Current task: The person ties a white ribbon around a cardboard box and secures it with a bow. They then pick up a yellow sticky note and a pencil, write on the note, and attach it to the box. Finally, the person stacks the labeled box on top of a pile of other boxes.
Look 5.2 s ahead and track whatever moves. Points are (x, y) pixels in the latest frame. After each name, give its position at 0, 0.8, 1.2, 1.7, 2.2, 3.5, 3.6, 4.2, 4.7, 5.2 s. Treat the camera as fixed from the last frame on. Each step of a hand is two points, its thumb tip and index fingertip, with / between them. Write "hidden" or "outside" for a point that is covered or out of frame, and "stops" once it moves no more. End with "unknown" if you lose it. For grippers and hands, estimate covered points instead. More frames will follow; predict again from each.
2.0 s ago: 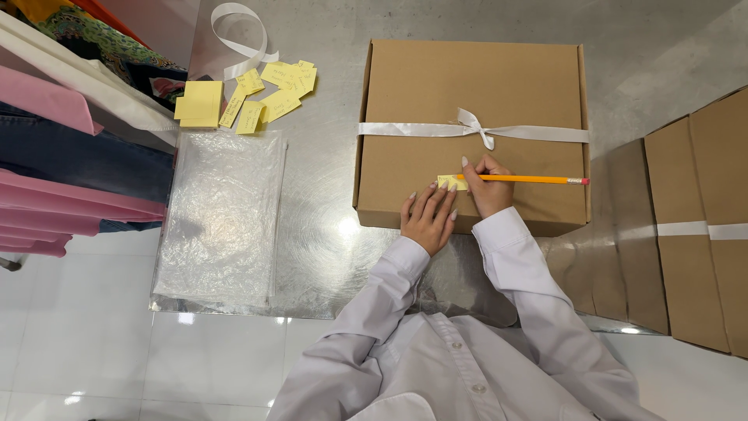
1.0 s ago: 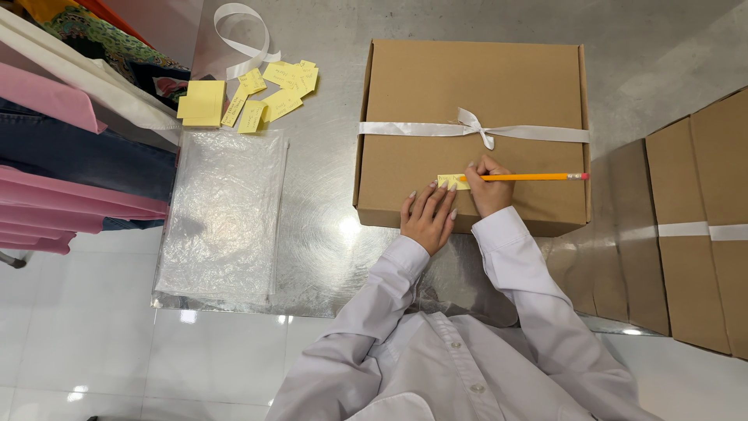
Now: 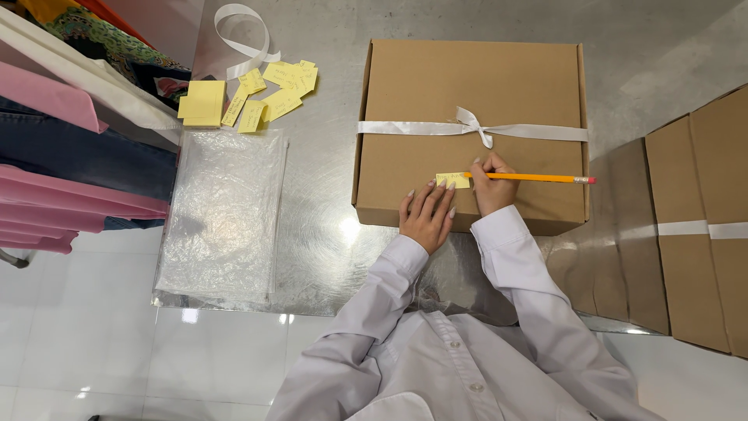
orange pencil: (527, 178) (530, 179) (532, 180) (531, 179) (528, 180) (510, 174) (508, 177) (517, 178) stops
right hand: (479, 163)/(483, 176) (482, 164)/(486, 177) (483, 163)/(488, 177) (483, 163)/(487, 177) (481, 162)/(485, 176) (455, 170)/(461, 183) (453, 169)/(460, 183) (465, 168)/(471, 181) stops

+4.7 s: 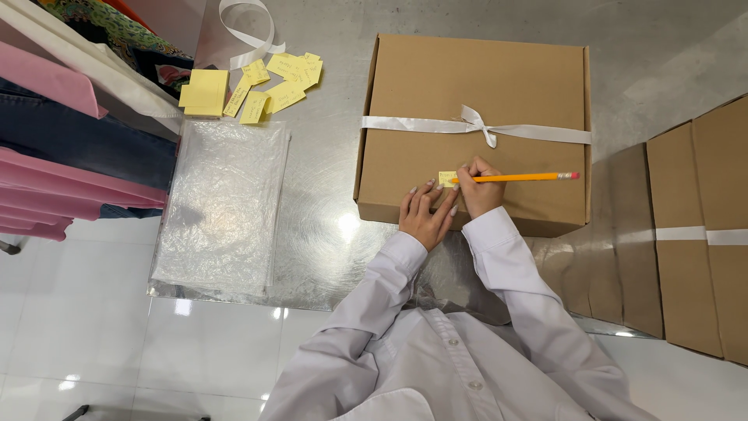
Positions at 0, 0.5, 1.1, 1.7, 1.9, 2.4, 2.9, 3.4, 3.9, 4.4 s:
orange pencil: (514, 178) (520, 178) (519, 178) (518, 181) (519, 179) (519, 181) (529, 173) (527, 179) stops

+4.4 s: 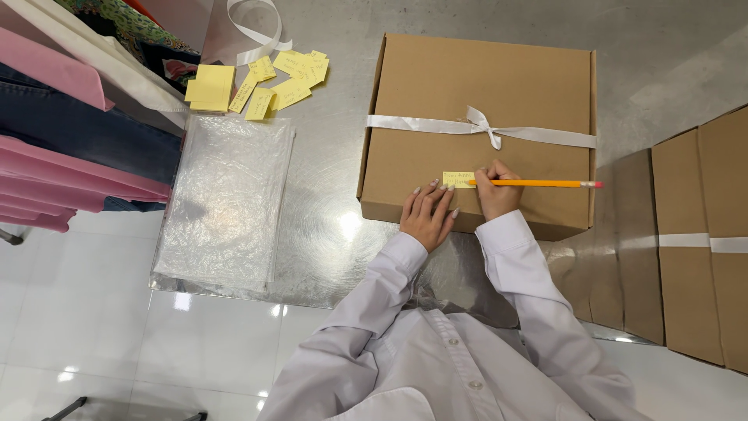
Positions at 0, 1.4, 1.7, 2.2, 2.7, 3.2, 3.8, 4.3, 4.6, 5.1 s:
orange pencil: (535, 184) (541, 182) (542, 184) (542, 185) (564, 186) (457, 191) (319, 126) (302, 72) (306, 58) (303, 78)
small yellow sticky note: hidden (459, 180) (458, 181) (459, 181) (453, 182) (453, 182) (472, 183) (493, 160) (494, 156) (502, 148)
right hand: (483, 170)/(487, 183) (489, 169)/(495, 183) (490, 169)/(496, 184) (492, 171)/(498, 185) (504, 162)/(512, 177) (448, 151)/(451, 131) (455, 194)/(468, 183) (500, 162)/(497, 148) (503, 159)/(499, 147) (514, 151)/(515, 149)

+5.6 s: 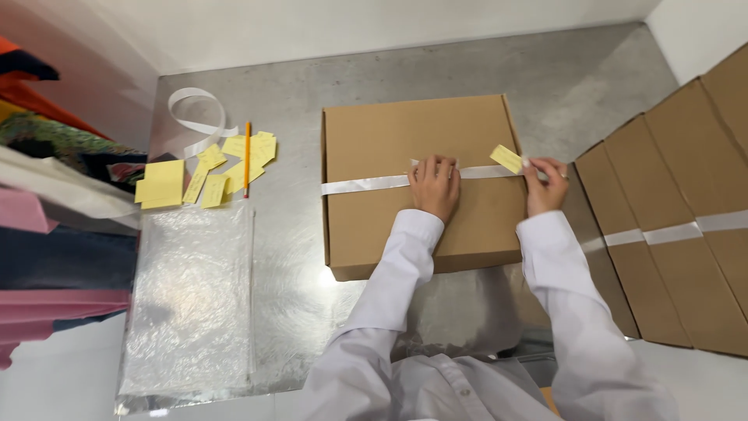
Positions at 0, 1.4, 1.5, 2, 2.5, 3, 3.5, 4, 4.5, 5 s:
small yellow sticky note: (506, 159) (498, 169) (499, 170) (498, 171) (496, 171) (496, 171) (494, 174) (497, 174) (494, 169) (494, 169)
left hand: (454, 168)/(454, 163) (464, 169)/(463, 167) (464, 169)/(462, 167) (477, 179)/(483, 167) (470, 179)/(479, 168) (466, 181)/(480, 170) (473, 180)/(480, 176) (476, 188)/(486, 187) (418, 187)/(422, 183) (345, 225)/(334, 233)
right hand: (522, 161)/(529, 158) (508, 157)/(510, 156) (509, 157)/(512, 157) (510, 162)/(512, 157) (523, 163)/(509, 160) (522, 163)/(506, 160) (501, 168)/(507, 151) (507, 163)/(515, 152) (525, 182)/(543, 175) (518, 199)/(519, 204)

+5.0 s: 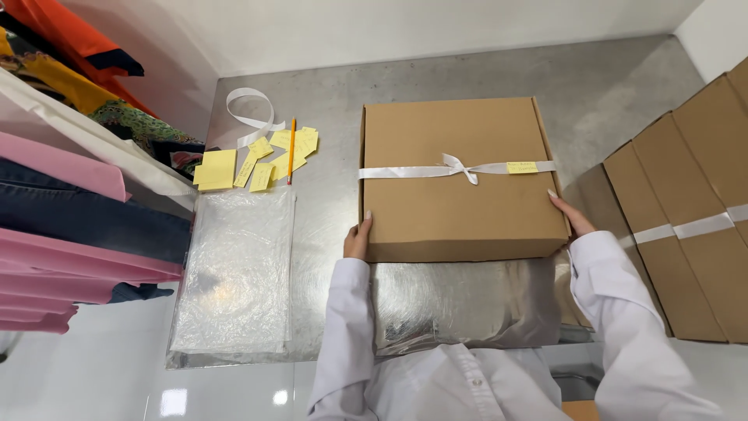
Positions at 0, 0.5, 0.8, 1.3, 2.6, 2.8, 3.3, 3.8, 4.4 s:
cardboard box with white ribbon bow: (458, 178) (444, 184) (453, 164) (497, 195) hidden hidden hidden hidden hidden
small yellow sticky note: (521, 167) (513, 175) (534, 158) (609, 187) hidden hidden hidden hidden hidden
left hand: (379, 211)/(365, 222) (348, 211)/(345, 212) (332, 211)/(338, 212) (339, 260)/(343, 245) unknown
right hand: (547, 192)/(548, 202) (538, 222)/(533, 221) (561, 224)/(554, 212) (665, 307)/(632, 279) unknown

